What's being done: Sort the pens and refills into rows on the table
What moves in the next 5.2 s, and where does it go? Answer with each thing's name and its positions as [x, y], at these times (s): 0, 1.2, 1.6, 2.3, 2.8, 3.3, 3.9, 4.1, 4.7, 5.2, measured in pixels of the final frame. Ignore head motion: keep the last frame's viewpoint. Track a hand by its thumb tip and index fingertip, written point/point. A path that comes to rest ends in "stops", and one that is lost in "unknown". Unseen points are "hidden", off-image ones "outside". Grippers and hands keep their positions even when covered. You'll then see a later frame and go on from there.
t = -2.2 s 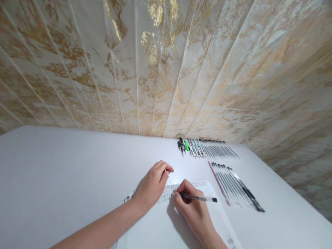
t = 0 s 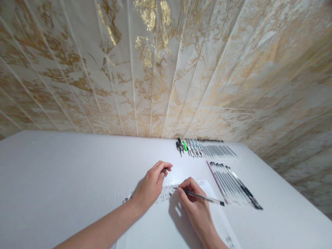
clear pen with black grip: [201, 197] [197, 181] [259, 178] [246, 182] stops
black retractable pen: [179, 146] [179, 146] [179, 146] [179, 146] [181, 146] [176, 152] [164, 167] [166, 167] [170, 162] [163, 164]
left hand: [163, 174]/[173, 169] [190, 196]/[189, 168] [170, 221]/[176, 194] [175, 169]/[180, 154] [187, 149]/[184, 142] [170, 160]/[179, 158] [160, 171]/[167, 166] [157, 168]/[162, 169] [144, 161]/[146, 161] [147, 162]/[149, 163]
right hand: [179, 189]/[182, 194] [187, 184]/[180, 188] [259, 183]/[252, 180] [254, 175]/[241, 174] [260, 175]/[247, 175] [269, 176]/[255, 174] [173, 172]/[168, 169] [175, 170]/[170, 169] [182, 166]/[177, 166] [182, 168]/[176, 166]

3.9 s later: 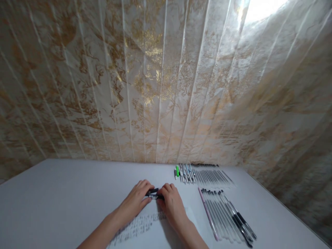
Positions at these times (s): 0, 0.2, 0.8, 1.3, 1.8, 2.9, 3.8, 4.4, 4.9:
black retractable pen: [154, 194] [156, 194] [160, 189] [154, 190] [158, 190] [160, 187] [163, 185] [160, 184] [161, 188]
left hand: [149, 198]/[156, 192] [147, 195]/[152, 195] [136, 187]/[137, 187] [138, 188]/[140, 189] [147, 194]/[148, 195] [147, 190]/[147, 191] [151, 183]/[150, 181] [147, 175]/[145, 182] [152, 179]/[153, 179]
right hand: [163, 199]/[157, 196] [165, 197]/[160, 196] [172, 193]/[168, 193] [172, 195]/[167, 193] [165, 189]/[161, 187] [170, 191]/[165, 187] [169, 186]/[168, 190] [169, 187]/[166, 189] [163, 192]/[158, 186]

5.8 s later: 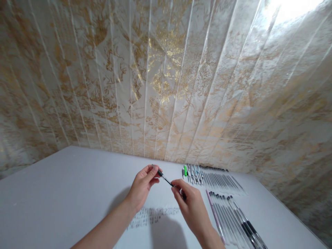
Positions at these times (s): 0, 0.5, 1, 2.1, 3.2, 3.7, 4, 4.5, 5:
black retractable pen: [168, 181] [171, 184] [172, 184] [175, 184] [168, 185] [167, 183] [167, 182] [170, 184] [169, 184]
left hand: [159, 168]/[159, 170] [165, 174]/[167, 173] [151, 162]/[150, 161] [155, 169]/[155, 171] [155, 173]/[158, 171] [160, 173]/[161, 174] [161, 173]/[162, 174] [167, 178]/[167, 179] [165, 177]/[163, 181]

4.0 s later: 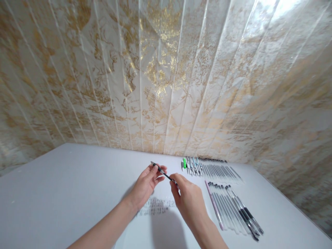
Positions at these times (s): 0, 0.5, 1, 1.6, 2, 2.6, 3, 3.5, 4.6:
black retractable pen: [165, 175] [169, 177] [168, 177] [168, 177] [166, 172] [165, 170] [166, 171] [179, 175] [186, 201]
left hand: [159, 166]/[160, 168] [165, 171]/[166, 172] [163, 170]/[161, 174] [164, 170]/[165, 169] [159, 166]/[160, 164] [157, 165]/[157, 163] [157, 165]/[158, 163] [170, 178]/[171, 173] [170, 201]/[170, 211]
right hand: [174, 182]/[169, 183] [174, 184]/[174, 181] [171, 180]/[169, 182] [174, 174]/[172, 184] [176, 173]/[171, 185] [173, 176]/[173, 178] [174, 174]/[175, 178] [184, 168]/[179, 172] [177, 188]/[171, 192]

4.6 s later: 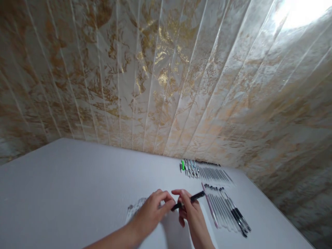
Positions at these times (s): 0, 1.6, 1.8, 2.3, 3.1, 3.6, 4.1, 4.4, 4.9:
black retractable pen: [188, 201] [187, 210] [193, 216] [218, 213] [243, 210] stops
green pen barrel: [183, 165] [183, 165] [183, 165] [183, 165] [183, 165] [184, 166] [176, 178] [169, 188] [167, 189]
clear pen front section with grey grip: [181, 167] [181, 167] [181, 167] [181, 167] [181, 167] hidden hidden hidden [165, 186]
left hand: [174, 200]/[173, 210] [155, 204]/[163, 204] [173, 215]/[179, 198] [207, 207]/[206, 193] [174, 184]/[176, 177] [186, 169]/[189, 162] [179, 177]/[183, 176] [164, 196]/[179, 190] [163, 186]/[167, 184]
right hand: [181, 189]/[173, 192] [170, 208]/[173, 215] [176, 202]/[175, 203] unknown

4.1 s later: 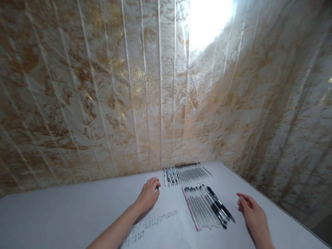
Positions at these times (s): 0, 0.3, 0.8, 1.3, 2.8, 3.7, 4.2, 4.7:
green pen barrel: [154, 194] [146, 209] [145, 210] [162, 189] [148, 203] [158, 191] [156, 194] [164, 188]
clear pen front section with grey grip: hidden hidden [142, 207] [114, 181] [114, 181] [114, 181] [114, 181] [118, 177]
thin black pen refill: hidden hidden [148, 215] [149, 217] hidden [145, 203] stops
left hand: [157, 192]/[161, 189] [139, 220]/[154, 207] [138, 209]/[142, 206] [143, 224]/[146, 220] [140, 201]/[140, 203] [146, 190]/[147, 187] [150, 190]/[150, 187] [121, 181]/[122, 176]
right hand: [240, 197]/[237, 196] [214, 187]/[212, 185] [156, 208]/[147, 206] [165, 192]/[166, 191] [152, 204]/[154, 202] [158, 194]/[162, 194] [156, 197]/[161, 198] [162, 196]/[158, 190]

